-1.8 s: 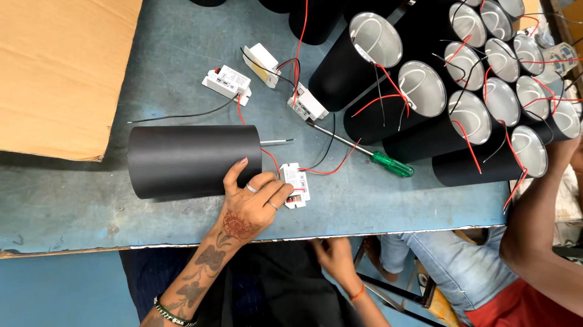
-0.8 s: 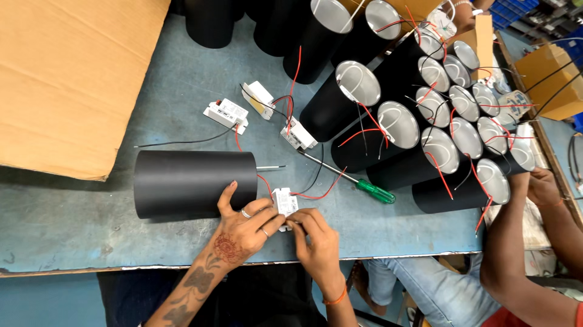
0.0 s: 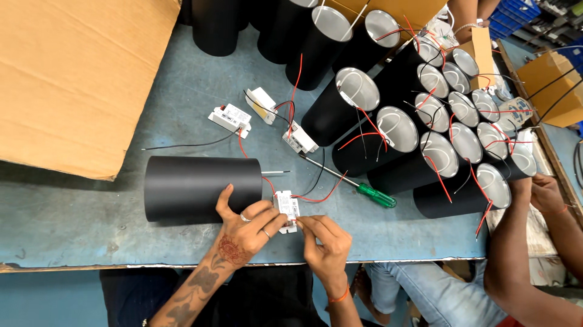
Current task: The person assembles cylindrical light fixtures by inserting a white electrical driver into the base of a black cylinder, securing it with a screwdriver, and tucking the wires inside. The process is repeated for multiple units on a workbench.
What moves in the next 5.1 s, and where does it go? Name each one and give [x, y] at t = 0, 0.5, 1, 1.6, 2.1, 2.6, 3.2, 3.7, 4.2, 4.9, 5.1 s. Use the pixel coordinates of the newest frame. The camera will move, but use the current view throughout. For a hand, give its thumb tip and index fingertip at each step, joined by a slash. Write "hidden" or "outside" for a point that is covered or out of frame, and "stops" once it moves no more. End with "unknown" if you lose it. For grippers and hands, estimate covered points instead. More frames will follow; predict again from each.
green-handled screwdriver: [353, 183] [353, 180] [455, 237] [419, 241] [389, 228] [363, 220] [363, 221] [353, 225] [366, 225] [324, 203] [326, 206]
left hand: [279, 223]/[283, 216] [265, 227]/[279, 222] [267, 229]/[276, 223] [266, 228]/[275, 223] [268, 226]/[275, 221] [268, 227]/[276, 222] [271, 226]/[277, 222] [273, 229]/[276, 223] [269, 230]/[278, 219] [258, 229]/[265, 198] [223, 220]/[227, 161]
right hand: [304, 223]/[300, 218] [380, 199]/[386, 187] [514, 248]/[508, 239] [512, 246]/[465, 229] [470, 218]/[436, 212] [470, 227]/[402, 225] [472, 229]/[402, 227] [459, 244]/[390, 236] [430, 231]/[404, 223] [295, 182]/[291, 179] [297, 192]/[293, 189]

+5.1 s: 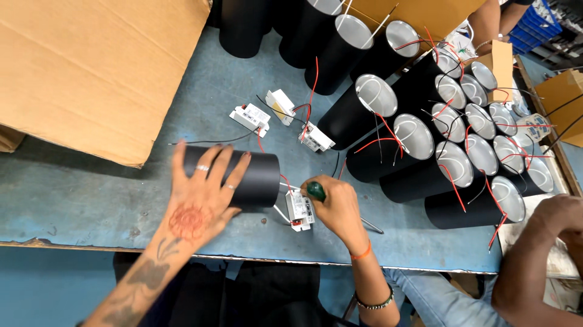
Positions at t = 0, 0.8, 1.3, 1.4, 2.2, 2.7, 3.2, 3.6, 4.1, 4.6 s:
black cylindrical fixture housing: [228, 178] [233, 162] [234, 163] [234, 162] [234, 160] [233, 160] [232, 160] [235, 159] [234, 160] [233, 164]
white LED driver with wires: [300, 209] [301, 212] [299, 210] [301, 209] [299, 206] [300, 205] [298, 205] [299, 205] [298, 205] [295, 197]
green-handled screwdriver: [339, 205] [343, 224] [346, 229] [348, 232] [346, 236] [378, 235] [367, 224] [365, 223] [355, 222] [351, 218]
left hand: [239, 214]/[247, 157] [299, 207]/[296, 206] [286, 210]/[292, 205] [287, 210]/[290, 206] [283, 211]/[286, 204] [281, 214]/[285, 209] [279, 214]/[283, 210] [279, 215]/[281, 210] [283, 216]/[279, 217] [285, 216]/[281, 216]
right hand: [310, 191]/[307, 188] [315, 211]/[313, 202] [305, 218]/[306, 203] [304, 235]/[303, 197] [295, 226]/[304, 191] [339, 230]/[351, 218] [472, 240]/[394, 243] [472, 237]/[392, 241] [434, 220]/[374, 235] [423, 221]/[370, 229]

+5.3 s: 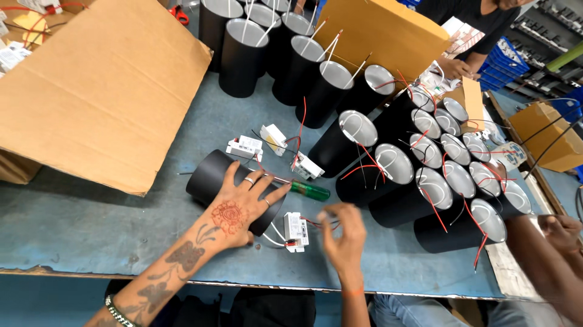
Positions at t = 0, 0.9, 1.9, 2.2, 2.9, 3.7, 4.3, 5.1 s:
black cylindrical fixture housing: [235, 192] [277, 212] stops
white LED driver with wires: [295, 231] [297, 187] [286, 194] [292, 197] [287, 198] [303, 185] [315, 192] [347, 244]
yellow adhesive backing paper: hidden hidden [296, 189] [303, 192] [416, 276] hidden hidden hidden
left hand: [249, 242]/[288, 182] [305, 235]/[281, 163] [278, 193]/[293, 165] [293, 197]/[299, 168] [271, 199]/[289, 171] [317, 200]/[315, 142] [328, 218]/[308, 140] [349, 247]/[394, 235]
right hand: [321, 216]/[327, 208] [301, 203]/[316, 195] [295, 213]/[301, 204] [300, 214]/[309, 208] [427, 290]/[425, 291] [347, 285]/[351, 278] [332, 281]/[336, 270] [348, 261]/[366, 225]

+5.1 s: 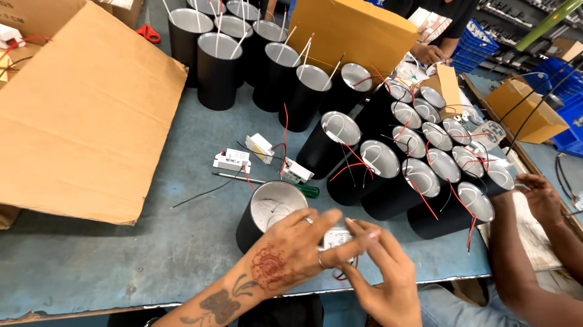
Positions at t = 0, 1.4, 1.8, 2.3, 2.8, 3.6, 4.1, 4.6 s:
black cylindrical fixture housing: [269, 216] [269, 216] [269, 216] [291, 218] [429, 231] [416, 222] stops
white LED driver with wires: [338, 245] [273, 222] [268, 222] [294, 218] [436, 226] hidden hidden hidden
white LED driver with wires: [296, 171] [296, 171] [296, 171] [296, 171] [296, 171] [276, 167] [275, 206] [281, 228]
left hand: [340, 248]/[380, 231] [229, 237]/[224, 222] [218, 245]/[216, 237] [214, 235]/[212, 231] [217, 238]/[217, 233] [21, 129]/[20, 122] outside unknown
right hand: [341, 262]/[354, 223] [276, 236]/[293, 217] [272, 243]/[290, 227] [295, 260]/[303, 247] [417, 241]/[426, 235] [278, 178]/[284, 158] [274, 208]/[280, 202] [280, 241]/[282, 226]

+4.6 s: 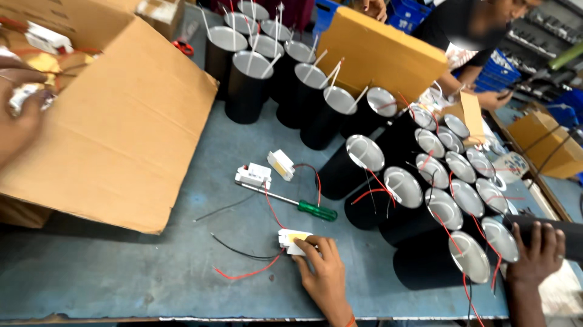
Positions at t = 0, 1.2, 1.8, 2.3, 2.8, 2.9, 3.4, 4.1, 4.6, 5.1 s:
white LED driver with wires: [295, 242] [300, 243] [293, 241] [299, 240] [299, 247] [299, 247] [293, 248] [328, 243] [344, 233] [366, 246]
black cylindrical fixture housing: [248, 86] [248, 86] [248, 86] [248, 86] [248, 86] [248, 86] [248, 86] [248, 86] [247, 80] [193, 206]
right hand: [295, 256]/[298, 241] [332, 218]/[331, 242] [305, 210]/[310, 236] [318, 247]/[322, 223] [303, 262]/[314, 242] [302, 262]/[314, 242] [295, 265]/[311, 247] [340, 245]/[347, 241] [321, 248]/[348, 221] [335, 246]/[344, 231]

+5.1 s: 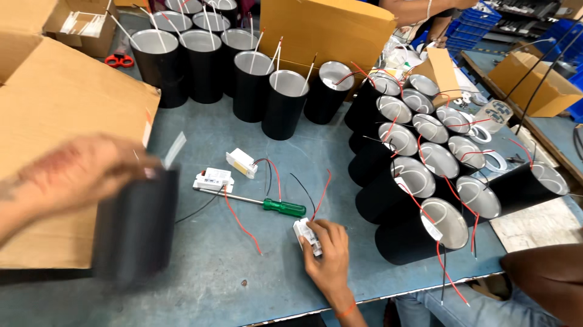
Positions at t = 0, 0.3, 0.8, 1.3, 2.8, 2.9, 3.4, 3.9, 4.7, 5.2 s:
green-handled screwdriver: [255, 202] [255, 200] [304, 200] [376, 245] [306, 272] [311, 273] [321, 260] [325, 265] [321, 262] [338, 254]
white LED driver with wires: [308, 236] [297, 238] [274, 241] [274, 241] [274, 241] [274, 241] [256, 245] [267, 245] [263, 253] [264, 243]
black cylindrical fixture housing: [137, 223] [168, 271] [177, 261] [189, 246] [195, 251] [199, 250] [204, 249] [204, 251] [206, 249] [210, 248]
left hand: [144, 177]/[158, 166] [217, 255]/[222, 255] [238, 254]/[251, 208] [250, 256]/[263, 215] [275, 262]/[279, 256] [275, 261]/[278, 255] [277, 252]/[279, 245] [274, 254]/[279, 246] [278, 255]/[279, 251] [280, 259]/[282, 256]
right hand: [302, 237]/[309, 220] [286, 216]/[289, 199] [339, 200]/[346, 189] [363, 236]/[373, 220] [292, 263]/[295, 262] [294, 263]/[297, 262] [295, 256]/[300, 227] [295, 257]/[300, 231] [295, 256]/[297, 232] [426, 229]/[377, 247]

